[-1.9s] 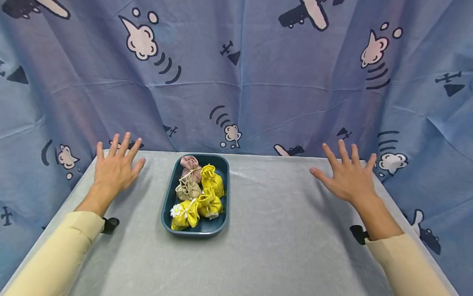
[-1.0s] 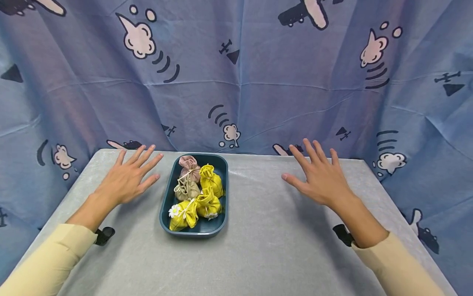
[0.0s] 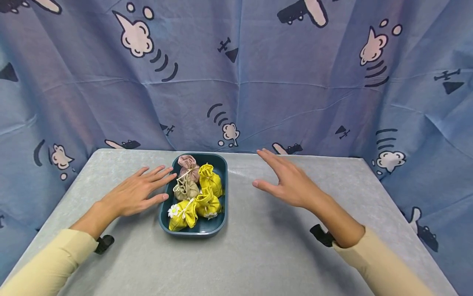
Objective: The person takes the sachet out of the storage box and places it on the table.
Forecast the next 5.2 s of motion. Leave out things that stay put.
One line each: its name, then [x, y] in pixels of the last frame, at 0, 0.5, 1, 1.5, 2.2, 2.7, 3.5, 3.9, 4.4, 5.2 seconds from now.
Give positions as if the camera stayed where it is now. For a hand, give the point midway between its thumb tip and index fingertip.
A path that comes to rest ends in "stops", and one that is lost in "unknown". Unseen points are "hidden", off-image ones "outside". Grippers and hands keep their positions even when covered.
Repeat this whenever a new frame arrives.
yellow drawstring sachet: [208, 205] [208, 205] [208, 205] [208, 205] [208, 205] [208, 205] [207, 208] [207, 209] [208, 207] [213, 196]
right hand: [262, 165] [246, 171] [229, 179] [221, 185] [210, 191] [206, 194] [209, 201] [210, 200] [211, 194] [218, 179]

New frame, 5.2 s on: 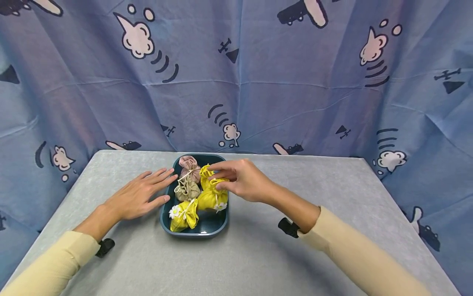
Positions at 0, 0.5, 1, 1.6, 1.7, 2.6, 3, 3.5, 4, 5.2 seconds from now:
yellow drawstring sachet: [214, 197] [233, 180] [262, 181] [272, 184] stops
right hand: [219, 179] [238, 161] [266, 163] [278, 167] [278, 168] [271, 168] [249, 180] [228, 189] [211, 197] [190, 210]

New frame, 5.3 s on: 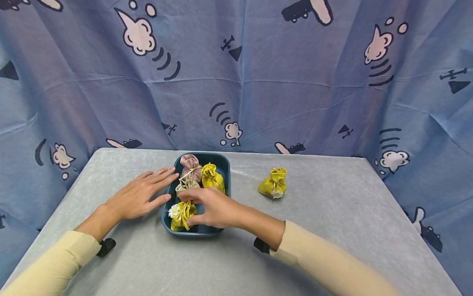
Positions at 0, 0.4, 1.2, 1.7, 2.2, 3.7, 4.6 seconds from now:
yellow drawstring sachet: [182, 215] [181, 215] [180, 218] [181, 218] [182, 216] [211, 191] [242, 182]
right hand: [190, 209] [185, 208] [183, 212] [184, 211] [185, 207] [218, 175] [251, 164]

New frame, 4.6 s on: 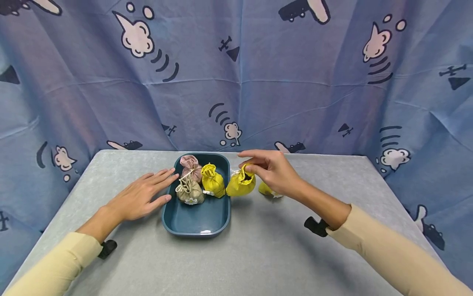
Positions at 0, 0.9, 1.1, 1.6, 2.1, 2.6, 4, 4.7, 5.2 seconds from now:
yellow drawstring sachet: [241, 182] [251, 186] [250, 187] [249, 188] stops
right hand: [249, 164] [258, 171] [258, 174] [256, 174] [256, 168] [241, 167] [214, 171] stops

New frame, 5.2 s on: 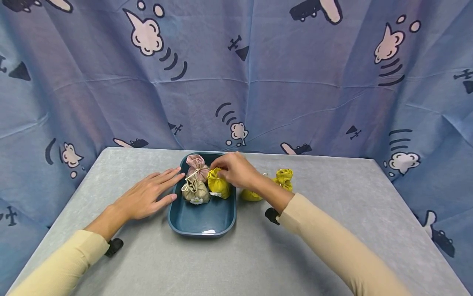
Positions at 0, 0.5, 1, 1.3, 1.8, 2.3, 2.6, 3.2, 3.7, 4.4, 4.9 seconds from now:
yellow drawstring sachet: [219, 183] [221, 176] [228, 165] [244, 159] [256, 160] [261, 166] stops
right hand: [222, 172] [227, 162] [238, 149] [251, 144] [265, 146] [269, 153] [271, 153] [272, 158] [257, 157] [221, 173] [202, 181]

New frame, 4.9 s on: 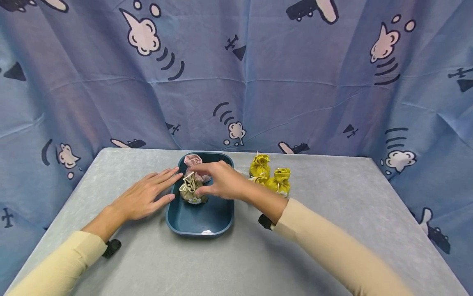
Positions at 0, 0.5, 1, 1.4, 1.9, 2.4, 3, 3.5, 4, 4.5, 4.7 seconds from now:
beige drawstring sachet: [192, 192] [192, 192] [190, 191] [191, 194] [193, 194] [197, 197] [215, 192] [227, 189] [241, 191] [253, 200] [254, 206]
right hand: [200, 181] [195, 186] [193, 185] [196, 187] [198, 184] [204, 184] [222, 180] [236, 175] [252, 178] [263, 189] [264, 195]

